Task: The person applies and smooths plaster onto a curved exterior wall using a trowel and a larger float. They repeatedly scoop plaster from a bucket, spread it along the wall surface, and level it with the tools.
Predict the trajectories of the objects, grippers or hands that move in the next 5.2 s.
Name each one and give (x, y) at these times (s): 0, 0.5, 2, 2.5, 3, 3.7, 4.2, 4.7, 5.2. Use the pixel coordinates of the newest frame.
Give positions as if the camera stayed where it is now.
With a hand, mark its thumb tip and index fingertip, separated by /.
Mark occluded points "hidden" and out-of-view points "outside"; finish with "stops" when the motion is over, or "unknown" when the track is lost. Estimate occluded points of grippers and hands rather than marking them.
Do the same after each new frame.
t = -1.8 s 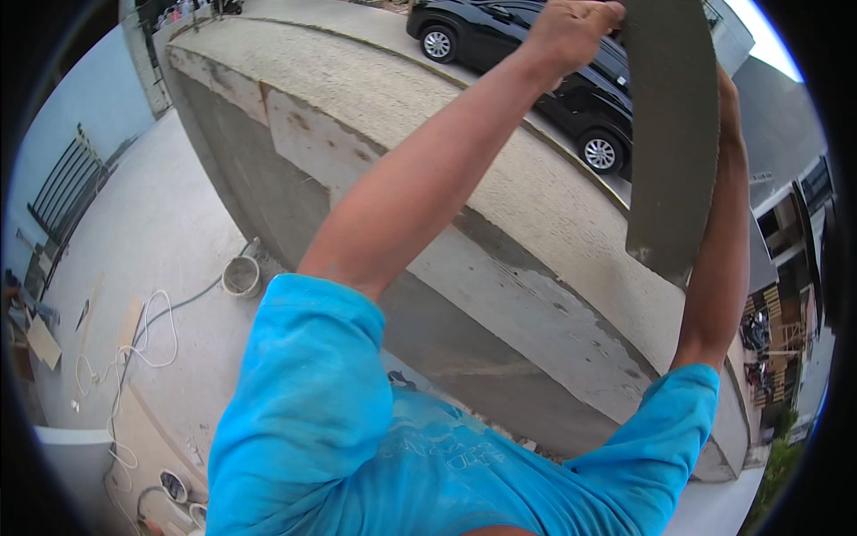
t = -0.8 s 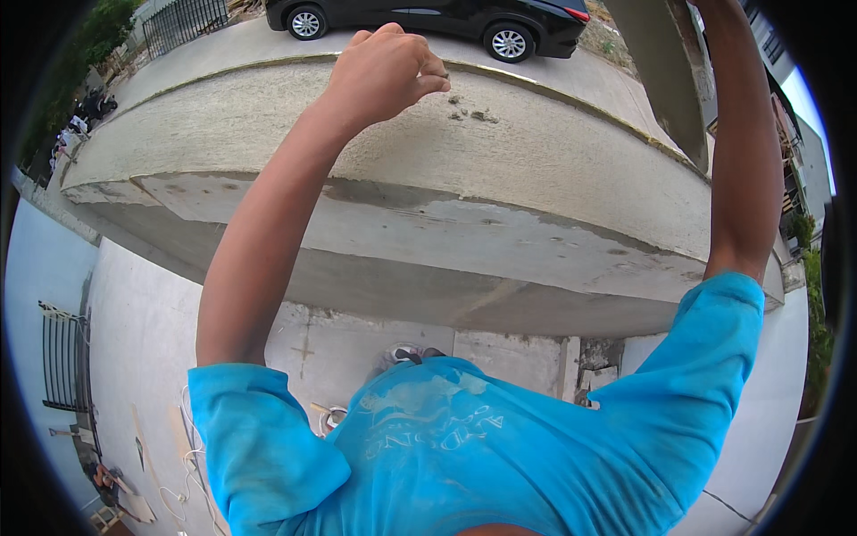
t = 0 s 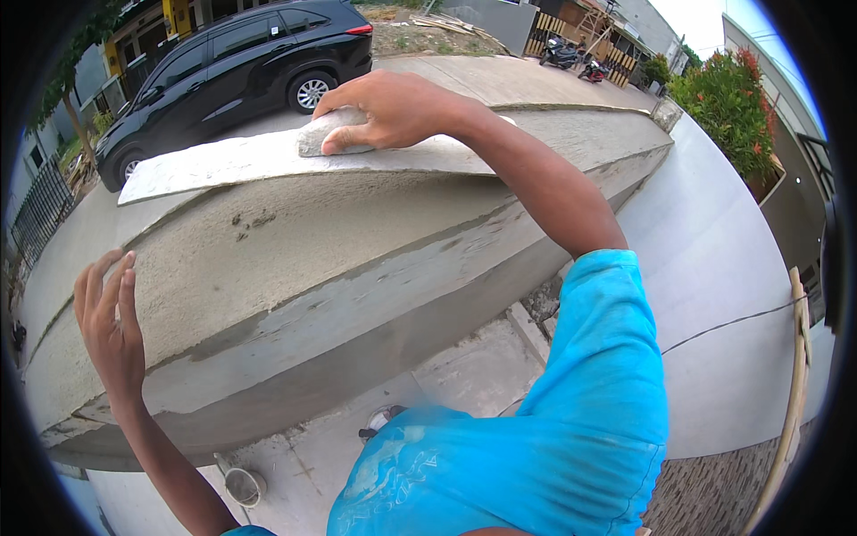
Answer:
long white plastering float: (321, 151) (331, 163) (168, 267) (384, 194) (199, 229) (184, 217) (163, 242) (438, 125) (521, 116)
left hand: (126, 282)/(126, 264) (204, 391)/(170, 407) (208, 428)/(214, 420) (194, 385)/(157, 399) (222, 386)/(181, 399) (289, 452)/(275, 450) (277, 434)/(265, 429) (279, 416)/(268, 411) (283, 424)/(278, 421)
right hand: (330, 148)/(328, 115) (364, 158)/(355, 123) (165, 275)/(159, 243) (421, 198)/(401, 163) (234, 217)/(222, 187) (212, 203)/(200, 177) (172, 241)/(157, 219) (478, 117)/(457, 102) (558, 110)/(542, 101)

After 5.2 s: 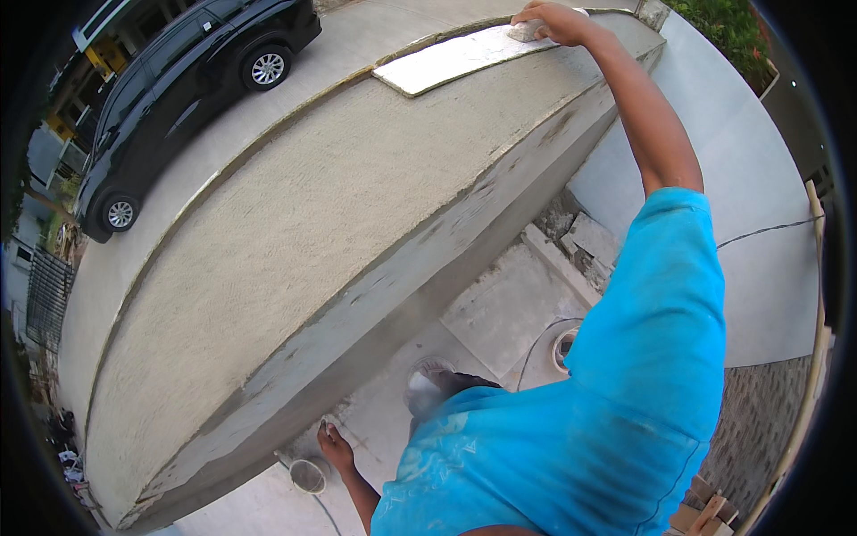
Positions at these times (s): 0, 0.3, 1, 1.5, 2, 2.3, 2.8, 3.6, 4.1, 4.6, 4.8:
long white plastering float: (495, 46) (450, 90) (406, 145) (496, 49) (482, 52) (482, 52) (482, 52) (482, 52) (478, 44) (457, 28) (486, 14)
left hand: (329, 425)/(324, 421) (332, 415)/(331, 413) (341, 410)/(333, 405) (342, 417)/(337, 414) (264, 442)/(256, 443) (255, 451)/(256, 447) (248, 427)/(235, 449) (209, 466)/(203, 428) (513, 28)/outside (510, 20)/outside (552, 13)/outside
right hand: (538, 31)/(516, 24) (499, 66)/(472, 51) (466, 117)/(428, 104) (531, 41)/(503, 29) outside (591, 40)/(590, 27) (513, 324)/(516, 317) (474, 361)/(473, 357) (510, 442)/(510, 441) (477, 449)/(478, 446) (469, 449)/(471, 446)

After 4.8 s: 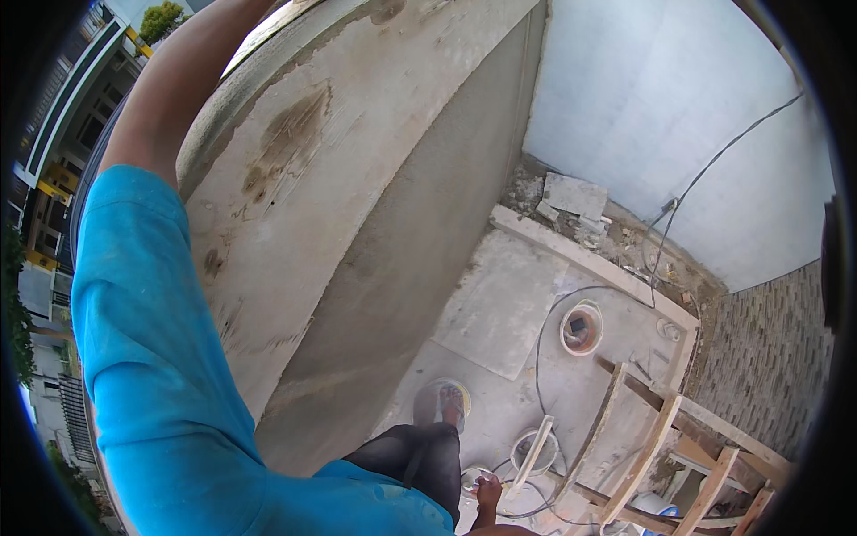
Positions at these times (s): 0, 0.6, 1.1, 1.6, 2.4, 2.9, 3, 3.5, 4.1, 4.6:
long white plastering float: (268, 27) (229, 77) (208, 107) (301, 9) outside outside outside outside (203, 91) (116, 275)
left hand: outside (310, 1)/outside (270, 40)/outside outside outside outside outside outside (239, 43)/outside (112, 277)/(99, 209)
right hand: (480, 478)/(483, 474) (471, 457)/(475, 449) (473, 467)/(476, 460) (473, 455)/(476, 447) (463, 477)/(469, 470) (455, 496)/(459, 490) (454, 495)/(458, 490) (463, 485)/(466, 479) (462, 466)/(466, 458) (483, 449)/(488, 440)

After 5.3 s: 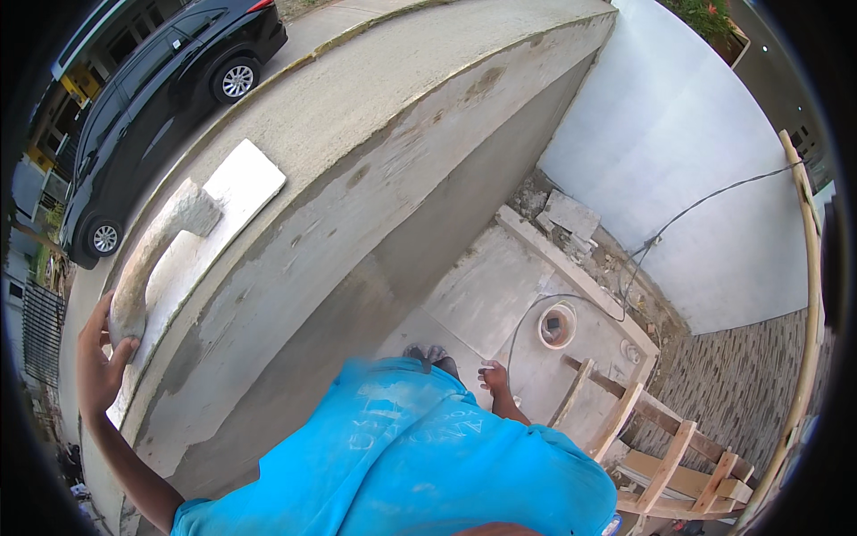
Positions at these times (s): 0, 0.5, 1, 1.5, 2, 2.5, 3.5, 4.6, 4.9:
long white plastering float: (167, 281) (112, 389) (535, 77) (613, 280) (538, 352) (510, 414) (491, 422) (484, 446) (485, 448)
upturned white paint bucket: (426, 356) (426, 356) (426, 356) (426, 356) (426, 356) (426, 356) (426, 356) (426, 368) (445, 342)
left hand: (127, 349)/(111, 295) (83, 457)/(55, 423) outside (595, 316)/(610, 325) (508, 305)/(507, 301) (395, 291)/(399, 292) (348, 275)/(340, 278) (405, 387)/(398, 382) (420, 354)/(412, 346)
right hand: (481, 373)/(482, 363) (486, 365)/(486, 356) (647, 258)/(673, 242) (585, 357)/(607, 354) (520, 409)/(538, 406) (501, 442)/(521, 443) (490, 434)/(494, 435) (479, 475)/(484, 474) (475, 476)/(480, 476)

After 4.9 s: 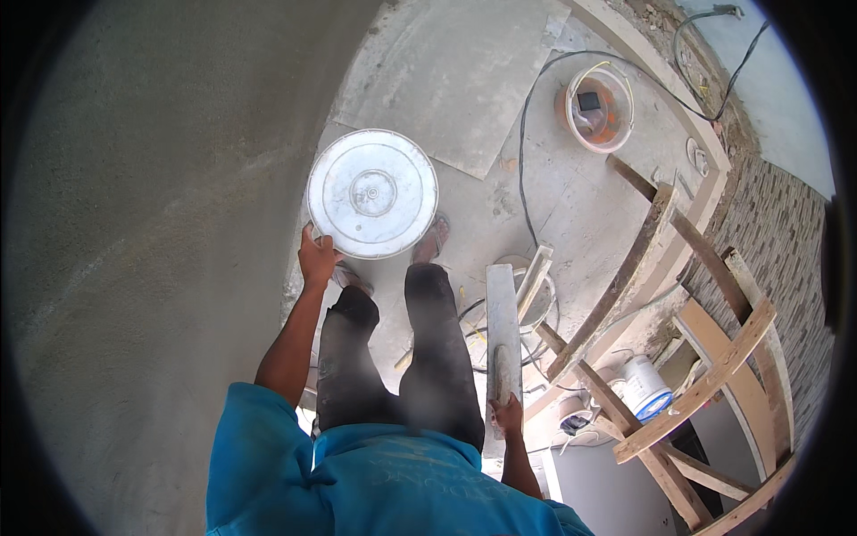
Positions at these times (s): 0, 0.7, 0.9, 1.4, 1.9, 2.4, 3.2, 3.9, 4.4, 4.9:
long white plastering float: (502, 346) (566, 303) (608, 267) (708, 142) hidden hidden hidden hidden hidden hidden
upturned white paint bucket: (372, 193) outside outside outside stops
left hand: (328, 239)/(312, 223) (450, 8)/(429, 5) (459, 18)/(437, 11) unknown
right hand: (491, 402)/(499, 399) (532, 371)/(545, 372) (574, 342)/(585, 347) (687, 204)/(694, 216) unknown

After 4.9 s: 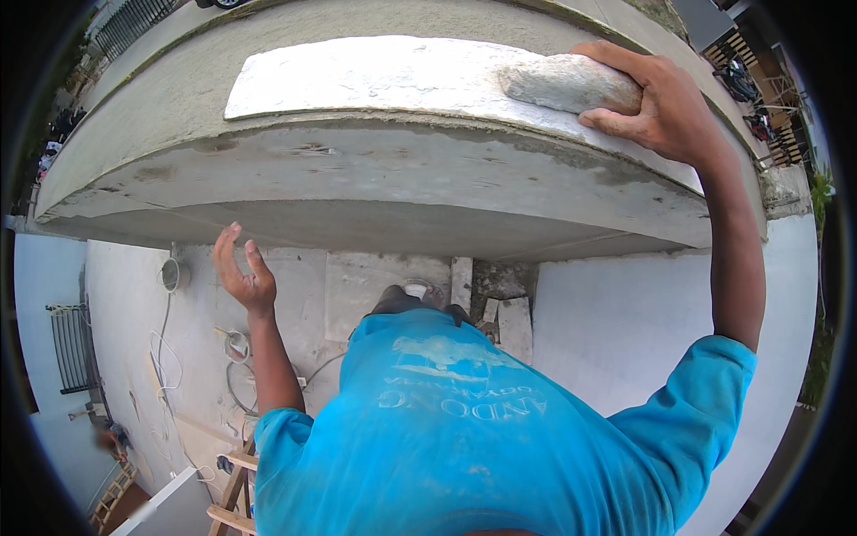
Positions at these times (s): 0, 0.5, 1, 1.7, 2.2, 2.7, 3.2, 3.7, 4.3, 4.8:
long white plastering float: (475, 83) (354, 192) (371, 164) (466, 58) (388, 72) (577, 69) (390, 70) (184, 80) (261, 28) (150, 69)
left hand: (247, 241)/(237, 227) (257, 234)/(246, 223) (272, 208)/(270, 199) (274, 219)/(275, 213) (289, 218)/(290, 212) (242, 255)/(242, 249) (229, 158)/(188, 154) (245, 156)/(202, 147) (233, 148)/(191, 132) (273, 120)/(224, 101)
right hand: (591, 115)/(569, 55) (553, 304)/(572, 248) (461, 239)/(458, 190) (603, 145)/(607, 54) (480, 79)/(468, 33) (654, 124)/(654, 74) (511, 95)/(454, 27) (191, 76)/(178, 50) (286, 22)/(261, 1) (114, 92)/(108, 80)

